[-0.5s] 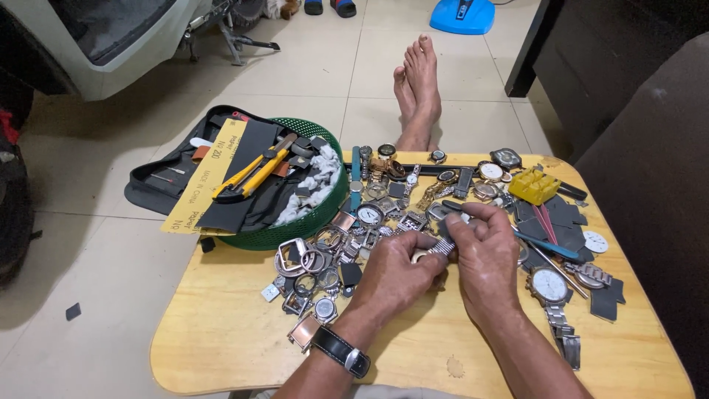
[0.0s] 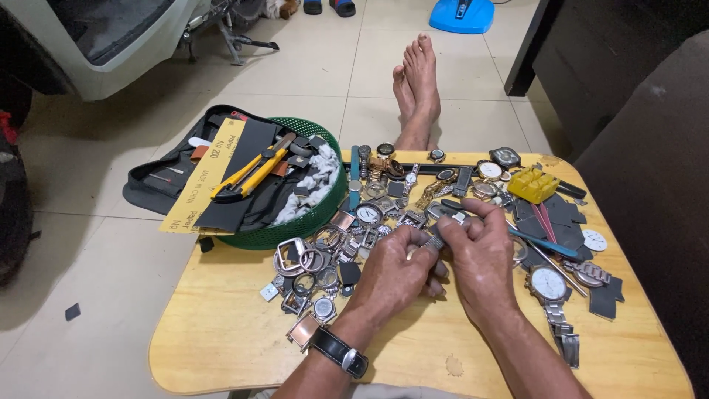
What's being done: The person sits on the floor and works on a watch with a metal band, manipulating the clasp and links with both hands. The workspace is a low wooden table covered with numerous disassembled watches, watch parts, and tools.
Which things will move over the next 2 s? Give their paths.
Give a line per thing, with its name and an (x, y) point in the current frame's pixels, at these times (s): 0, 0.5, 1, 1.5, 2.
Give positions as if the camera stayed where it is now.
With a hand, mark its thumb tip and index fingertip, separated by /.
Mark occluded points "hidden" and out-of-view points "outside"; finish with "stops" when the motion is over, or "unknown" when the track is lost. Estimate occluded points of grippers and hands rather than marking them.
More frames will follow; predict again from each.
right hand: (444, 223)/(465, 202) (450, 218)/(465, 204) (448, 221)/(462, 204) (444, 221)/(460, 204) (424, 222)/(431, 211)

